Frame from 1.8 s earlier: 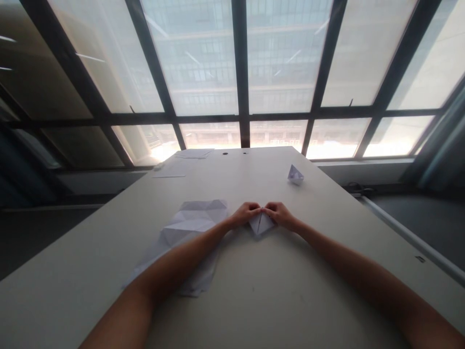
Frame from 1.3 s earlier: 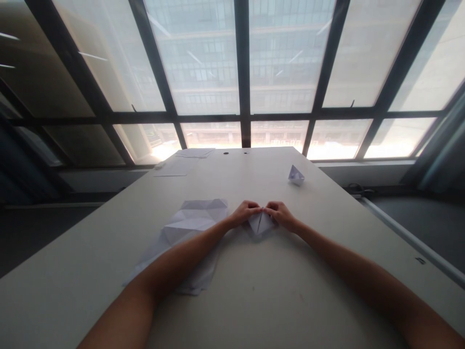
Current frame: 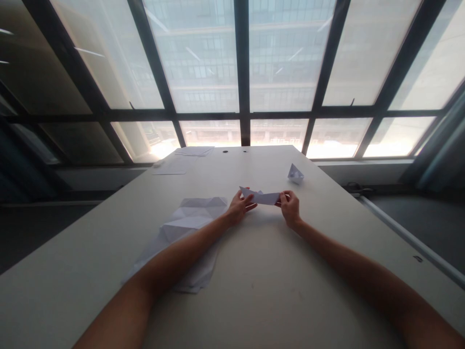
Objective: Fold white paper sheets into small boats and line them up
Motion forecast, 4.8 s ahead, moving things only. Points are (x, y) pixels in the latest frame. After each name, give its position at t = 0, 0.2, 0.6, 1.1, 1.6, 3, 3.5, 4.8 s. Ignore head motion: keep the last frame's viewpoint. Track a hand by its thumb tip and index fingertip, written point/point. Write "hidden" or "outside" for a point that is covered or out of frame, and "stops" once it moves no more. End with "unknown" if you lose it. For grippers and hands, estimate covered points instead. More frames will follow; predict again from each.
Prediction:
white paper boat: (262, 198) (258, 197) (255, 203) (257, 211) (260, 214) (252, 201) (267, 203) (263, 206)
left hand: (253, 194)/(249, 190) (254, 195)/(253, 191) (259, 202)/(258, 196) (258, 198)/(258, 199) (250, 190)/(252, 194) (246, 189)/(248, 192) (264, 203)/(260, 196) (264, 205)/(264, 204)
right hand: (280, 191)/(281, 194) (276, 194)/(279, 196) (261, 208)/(265, 215) (259, 215)/(264, 221) (261, 218)/(267, 222) (262, 214)/(265, 222) (266, 207)/(268, 212) (268, 203)/(269, 210)

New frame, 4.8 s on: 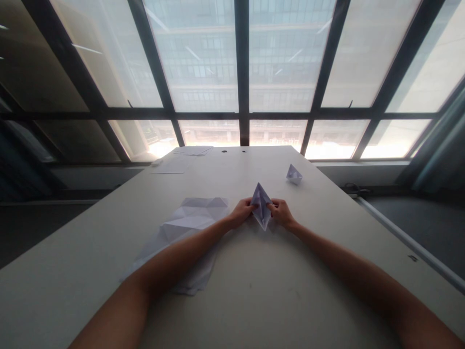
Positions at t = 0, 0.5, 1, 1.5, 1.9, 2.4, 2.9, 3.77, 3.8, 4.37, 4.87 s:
white paper boat: (262, 207) (261, 205) (262, 212) (261, 208) (262, 209) (262, 206) (261, 206) (271, 184) (272, 181) (276, 176) (274, 175)
left hand: (262, 205)/(263, 204) (260, 206)/(262, 203) (261, 210)/(264, 208) (260, 208)/(263, 206) (262, 207)/(264, 207) (258, 210)/(260, 208) (250, 198)/(249, 194) (246, 198)/(247, 194) stops
right hand: (267, 204)/(268, 210) (268, 205)/(269, 210) (265, 209)/(264, 204) (265, 206)/(264, 204) (267, 207)/(265, 201) (267, 205)/(267, 200) (273, 198)/(273, 198) (269, 183)/(270, 181) (269, 180)/(271, 178) (274, 175)/(276, 170) (272, 164)/(275, 164)

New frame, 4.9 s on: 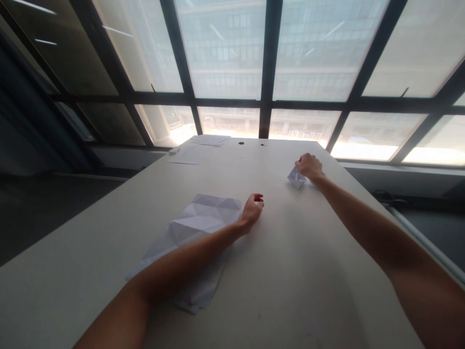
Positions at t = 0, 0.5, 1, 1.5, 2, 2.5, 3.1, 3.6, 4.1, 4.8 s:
creased white paper sheet: (193, 238) (193, 238) (196, 247) (283, 242) (275, 242) (273, 247) (273, 246) (275, 235) (276, 231) (278, 228)
left hand: (262, 204)/(263, 197) (233, 201)/(234, 197) (224, 182)/(226, 185) (264, 195)/(270, 186) (266, 215)/(268, 205) (263, 241)/(268, 213) (265, 236)/(268, 214) (262, 221)/(264, 217) (254, 201)/(248, 209) (274, 225)/(276, 211)
right hand: (296, 164)/(300, 164) (243, 199)/(243, 199) (238, 195)/(238, 196) (296, 196)/(298, 197) (298, 201)/(295, 196) (278, 227)/(276, 211) (278, 233)/(275, 214) (284, 224)/(279, 221) (293, 213)/(293, 211) (291, 214)/(293, 199)

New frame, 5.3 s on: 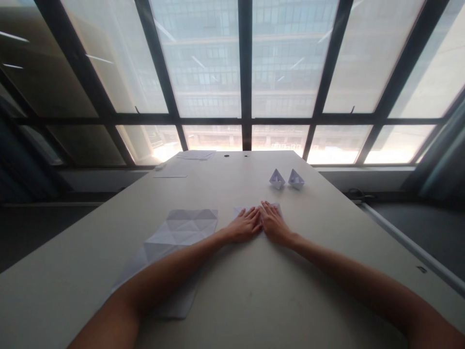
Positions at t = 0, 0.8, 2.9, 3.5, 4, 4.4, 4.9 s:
left hand: (263, 225)/(264, 211) (257, 219)/(253, 205) (257, 220)/(260, 209) (258, 220)/(260, 207) (259, 221)/(261, 211) (254, 216)/(254, 212) (245, 210)/(249, 206)

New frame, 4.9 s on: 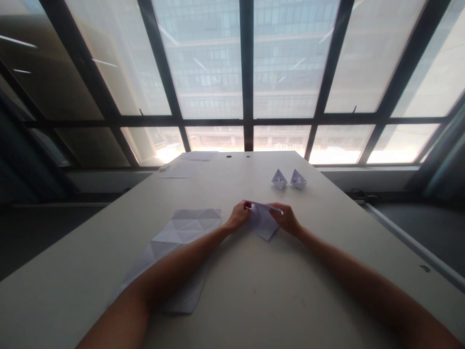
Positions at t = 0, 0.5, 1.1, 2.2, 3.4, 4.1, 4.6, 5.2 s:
left hand: (248, 209)/(252, 206) (259, 218)/(264, 211) (259, 219)/(255, 206) (259, 217)/(257, 207) (255, 212)/(257, 201) (262, 219)/(267, 216) (259, 214)/(261, 215) (259, 218)/(264, 210)
right hand: (270, 210)/(265, 206) (264, 217)/(260, 220) (266, 220)/(271, 208) (257, 231)/(257, 214) (259, 226)/(262, 213) (267, 214)/(267, 221) (280, 204)/(279, 208) (277, 207)/(277, 212)

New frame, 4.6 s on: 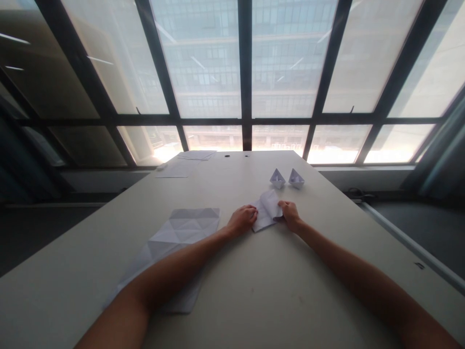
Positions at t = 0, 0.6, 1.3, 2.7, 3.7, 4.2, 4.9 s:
creased white paper sheet: (265, 211) (260, 213) (261, 219) (263, 221) stops
left hand: (257, 213)/(259, 214) (257, 217)/(262, 209) (264, 230)/(270, 218) (262, 222)/(264, 211) (258, 218)/(262, 208) (262, 222)/(263, 210) (263, 222)/(264, 210)
right hand: (278, 203)/(277, 207) (274, 206)/(275, 211) (267, 213)/(262, 207) (267, 214)/(267, 206) (262, 216)/(259, 221) (263, 219)/(259, 208) (265, 218)/(262, 207)

